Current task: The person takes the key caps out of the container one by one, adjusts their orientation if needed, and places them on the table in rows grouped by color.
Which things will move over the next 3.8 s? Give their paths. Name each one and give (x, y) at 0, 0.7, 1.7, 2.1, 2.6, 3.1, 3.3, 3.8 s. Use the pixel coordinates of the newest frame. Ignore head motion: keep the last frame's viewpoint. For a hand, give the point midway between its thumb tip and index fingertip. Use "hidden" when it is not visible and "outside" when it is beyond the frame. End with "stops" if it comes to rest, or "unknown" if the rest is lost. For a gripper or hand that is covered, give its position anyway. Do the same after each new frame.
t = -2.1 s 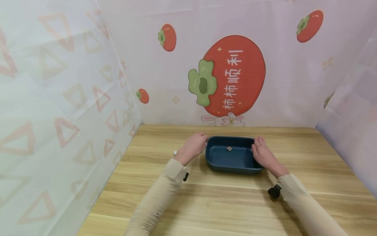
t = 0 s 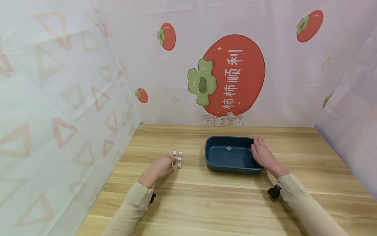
left hand: (174, 168) (173, 173) (190, 155) (203, 150) (217, 151) (227, 150) (229, 151) (231, 149)

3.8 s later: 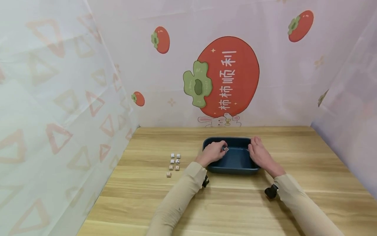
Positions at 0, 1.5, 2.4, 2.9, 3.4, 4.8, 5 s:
pale pink key cap: (226, 149) (226, 149) (225, 147) (223, 146) (221, 145) (201, 151) (197, 152)
left hand: (227, 150) (229, 151) (226, 150) (226, 147) (224, 146) (202, 152) (199, 153)

